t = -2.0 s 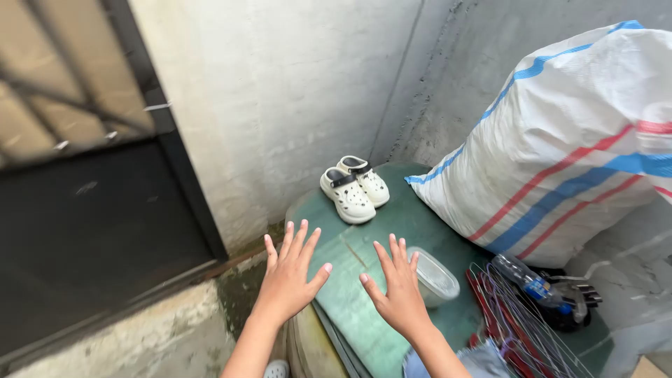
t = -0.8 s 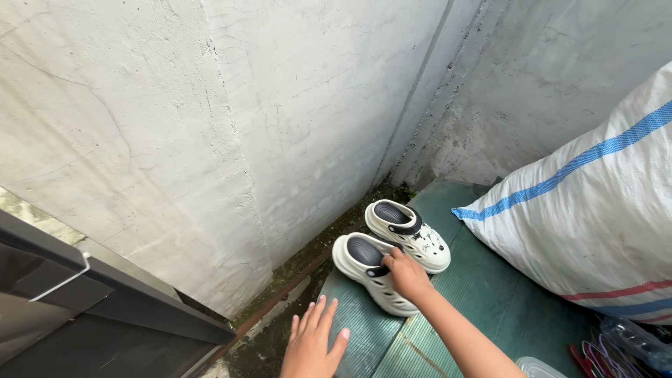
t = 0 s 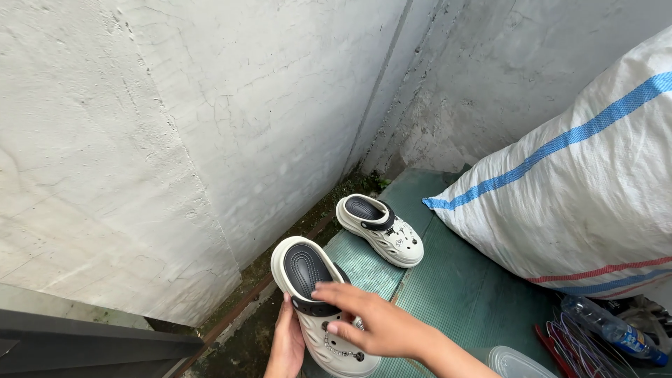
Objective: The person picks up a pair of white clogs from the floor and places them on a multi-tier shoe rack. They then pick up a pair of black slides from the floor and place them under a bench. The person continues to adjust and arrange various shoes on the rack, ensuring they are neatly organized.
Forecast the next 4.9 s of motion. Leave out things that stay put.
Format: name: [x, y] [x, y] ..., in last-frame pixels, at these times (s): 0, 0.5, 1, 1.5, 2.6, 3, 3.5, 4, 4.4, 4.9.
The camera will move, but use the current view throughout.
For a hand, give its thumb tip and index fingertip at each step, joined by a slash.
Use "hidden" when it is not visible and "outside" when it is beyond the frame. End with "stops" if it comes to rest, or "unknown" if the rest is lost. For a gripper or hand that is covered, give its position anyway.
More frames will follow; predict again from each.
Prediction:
white clog with black strap and chain charm: [323, 308] [327, 322] [332, 322] outside outside hidden hidden hidden hidden hidden
white clog with black strap and star charm: [381, 230] [379, 225] [381, 261] [464, 375] outside outside outside hidden hidden hidden
left hand: [285, 296]/[303, 280] [297, 318]/[321, 311] [294, 308]/[312, 301] [348, 341]/[364, 334] outside outside outside unknown
right hand: [329, 329]/[311, 296] [391, 230]/[385, 212] [403, 274]/[410, 259] outside outside unknown

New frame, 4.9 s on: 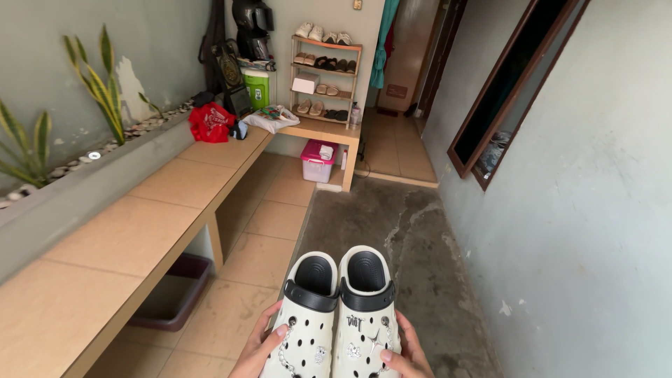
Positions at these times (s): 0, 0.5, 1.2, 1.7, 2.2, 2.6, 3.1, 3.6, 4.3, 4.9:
white clog with black strap and chain charm: [306, 317] [311, 220] [332, 164] [342, 141] [336, 123] [330, 112] [325, 114] [329, 110] [315, 102] [308, 109]
white clog with black strap and star charm: [366, 313] [356, 230] [362, 178] [368, 155] [358, 145] [350, 133] [343, 129] [345, 126] [337, 118] [332, 137]
left hand: [284, 327]/[284, 303] [294, 222]/[296, 215] [322, 164]/[321, 163] [334, 142]/[332, 141] [329, 122]/[328, 123] [323, 110]/[322, 112] [319, 113]/[317, 116] [325, 107]/[321, 113] [311, 96]/[307, 102] [304, 104]/[301, 111]
right hand: [385, 353]/[392, 312] [369, 251]/[374, 235] [374, 191]/[375, 183] [379, 164]/[378, 158] [368, 151]/[369, 151] [358, 136]/[361, 138] [351, 133]/[353, 134] [352, 123]/[355, 130] [342, 112]/[339, 119] [335, 134]/[335, 138]

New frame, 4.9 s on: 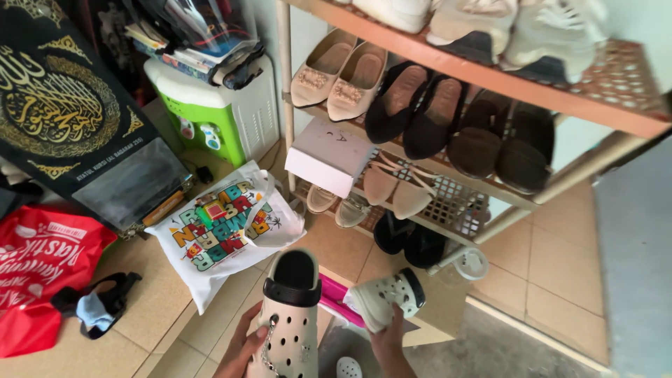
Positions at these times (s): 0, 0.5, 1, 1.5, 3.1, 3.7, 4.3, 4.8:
white clog with black strap and chain charm: [288, 317] [284, 308] [287, 296] [276, 294] [243, 297] [256, 292] [279, 286] [266, 292]
white clog with black strap and star charm: [385, 298] [373, 280] [368, 272] stops
beige pointed strappy shoe: [380, 182] [380, 182] [380, 182] [385, 186] [310, 135] stops
beige pointed strappy shoe: [412, 195] [412, 195] [412, 195] [412, 195] [412, 195] [412, 195] [418, 202] [370, 167]
left hand: [265, 322]/[266, 304] [260, 333]/[260, 313] [264, 327]/[266, 304] [252, 329]/[252, 304] [227, 330]/[224, 313] [238, 323]/[236, 306] [259, 314]/[259, 295] [246, 325]/[246, 303]
right hand: [393, 304]/[392, 300] [351, 299]/[356, 296] [384, 238]/[371, 243] [380, 201]/[373, 202] [302, 143]/[296, 151] [369, 213]/[366, 208] [408, 212]/[404, 213] [368, 176]/[360, 180]

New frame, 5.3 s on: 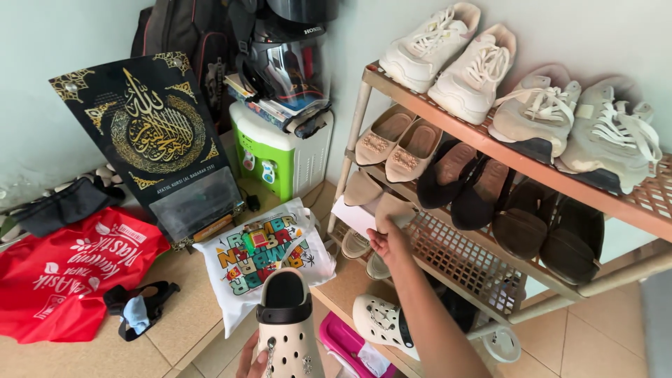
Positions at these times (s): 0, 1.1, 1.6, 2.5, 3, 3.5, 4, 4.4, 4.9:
white clog with black strap and chain charm: [287, 325] [299, 336] [316, 335] [342, 311] [335, 318] [383, 309] [395, 309] [426, 298] [422, 272]
white clog with black strap and star charm: [391, 324] [391, 324] [397, 334] [428, 300] [457, 285] [456, 281] [468, 285] [470, 291] [470, 291]
left hand: [266, 354]/[267, 332] [275, 355]/[278, 332] [286, 369]/[285, 346] [311, 326]/[314, 310] [303, 342]/[308, 323] [354, 314]/[357, 301] [366, 314]/[368, 299] [398, 291]/[401, 281] [389, 264]/[386, 265]
right hand: [385, 217]/[379, 226] [419, 291]/[413, 298] [390, 331]/[405, 331] [461, 297]/[460, 286] [501, 276]/[497, 275] [435, 332]/[434, 332] [468, 309]/[452, 311] [446, 326]/[436, 331] [416, 302]/[422, 293]

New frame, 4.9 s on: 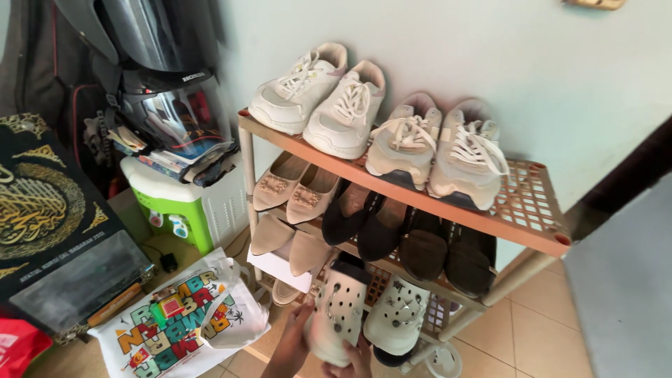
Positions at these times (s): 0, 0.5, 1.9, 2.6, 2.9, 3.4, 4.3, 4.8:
white clog with black strap and chain charm: [338, 311] [339, 276] [344, 276] stops
white clog with black strap and star charm: [398, 313] [398, 313] [395, 302] [388, 290] [387, 289] [393, 292] stops
left hand: [310, 306]/[312, 305] [305, 325]/[302, 315] [321, 369]/[314, 330] [304, 371]/[298, 338] [304, 368]/[298, 334] outside/[280, 343] outside/[257, 356] outside/[262, 357]
right hand: [342, 341]/[352, 326] [345, 295]/[350, 289] [397, 314]/[394, 314] [393, 303]/[390, 306] [403, 310]/[402, 310] [362, 285]/[356, 297] [355, 282]/[355, 289] [358, 282]/[357, 284]

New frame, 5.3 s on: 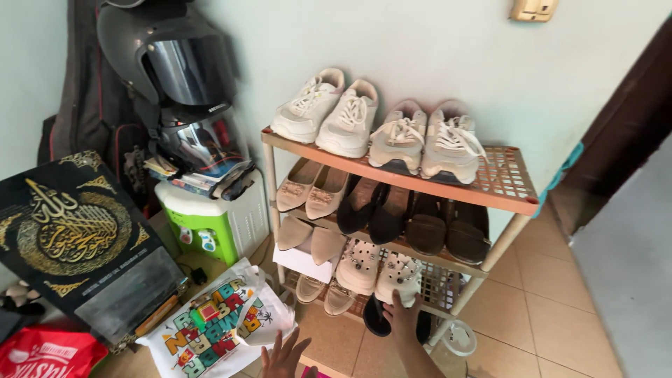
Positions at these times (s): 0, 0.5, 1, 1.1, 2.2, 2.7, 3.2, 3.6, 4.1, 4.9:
left hand: [317, 365]/[310, 335] [325, 338]/[316, 300] [339, 350]/[324, 301] [342, 357]/[326, 306] outside outside outside unknown
right hand: [395, 289]/[416, 293] [383, 333]/[399, 309] [430, 373]/[443, 324] outside/[448, 335] outside outside outside unknown

